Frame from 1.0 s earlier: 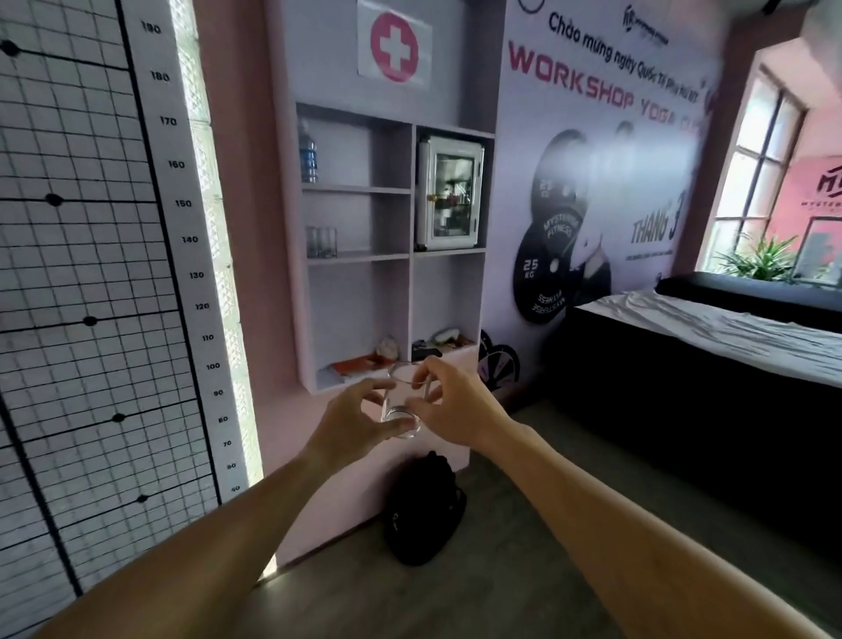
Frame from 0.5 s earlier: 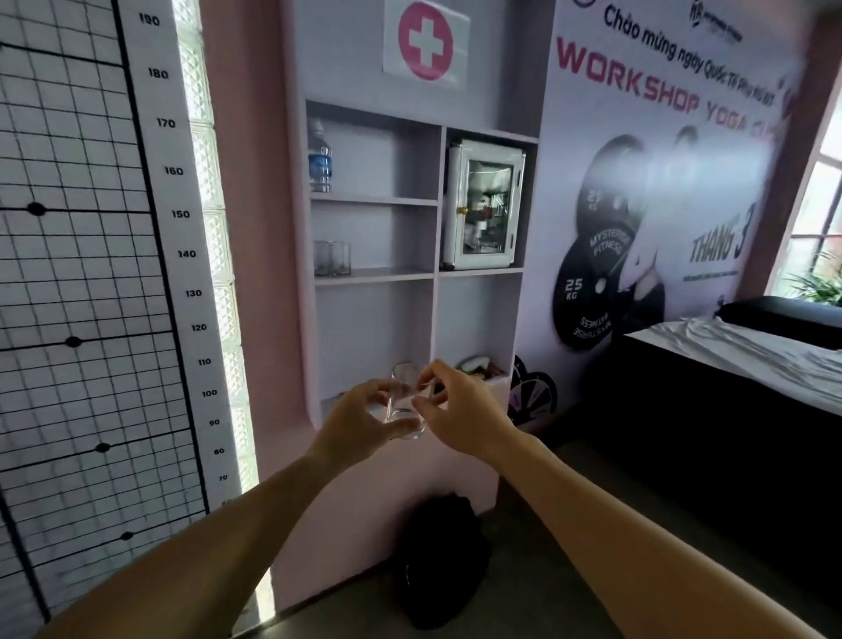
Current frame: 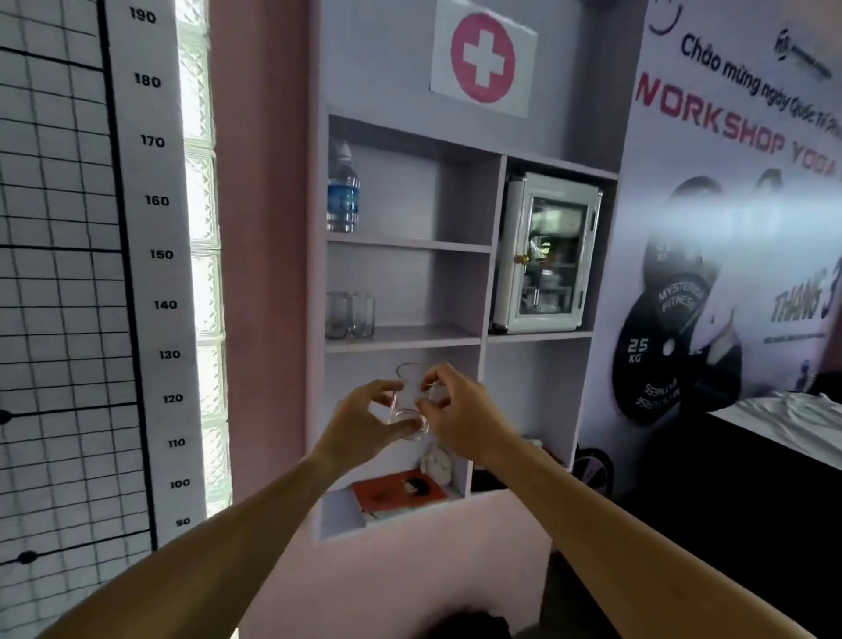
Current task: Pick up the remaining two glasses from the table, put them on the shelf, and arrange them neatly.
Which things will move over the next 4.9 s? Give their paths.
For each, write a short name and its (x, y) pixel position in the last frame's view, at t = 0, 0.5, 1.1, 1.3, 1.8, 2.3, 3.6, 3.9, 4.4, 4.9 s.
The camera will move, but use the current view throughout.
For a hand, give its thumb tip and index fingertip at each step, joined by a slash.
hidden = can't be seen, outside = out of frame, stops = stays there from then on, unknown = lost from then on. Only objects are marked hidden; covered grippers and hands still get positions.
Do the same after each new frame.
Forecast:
clear drinking glass: (410, 401) (399, 333) (408, 316) (405, 314) (395, 307) stops
clear drinking glass: (362, 316) (362, 316) (362, 316) (362, 316) (362, 316) (362, 317) (408, 308) stops
clear drinking glass: (338, 315) (338, 315) (338, 315) (338, 315) (338, 315) (338, 315) (338, 315) (338, 315) (340, 318) (411, 314)
left hand: (423, 420)/(405, 379) (409, 349)/(388, 325) (415, 323)/(396, 324) (406, 321)/(399, 324) (402, 322)/(388, 316) (373, 325)/(363, 333) (416, 319)/(406, 316) (392, 325)/(385, 327) (356, 324)/(352, 324) (427, 321)/(413, 315)
right hand: (416, 393)/(417, 385) (404, 329)/(406, 322) (404, 317)/(404, 302) (405, 316)/(405, 297) (404, 313)/(396, 298) (376, 306)/(370, 297) (421, 309)/(415, 301) (405, 307)/(405, 300) (349, 308)/(343, 305) (425, 303)/(422, 305)

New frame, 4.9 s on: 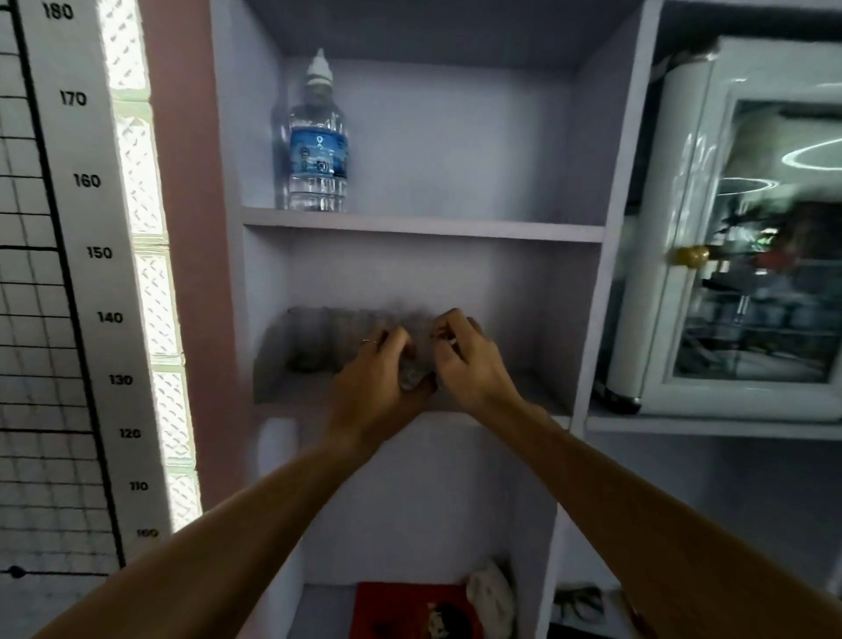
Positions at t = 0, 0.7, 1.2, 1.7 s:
clear drinking glass: (416, 357) (476, 349) (470, 344) (468, 341)
left hand: (441, 374)/(411, 362) (477, 372)/(468, 347) (428, 366)/(419, 340) (400, 369)/(377, 314)
right hand: (439, 340)/(436, 343) (497, 348)/(494, 322) (480, 349)/(480, 317) (423, 366)/(432, 313)

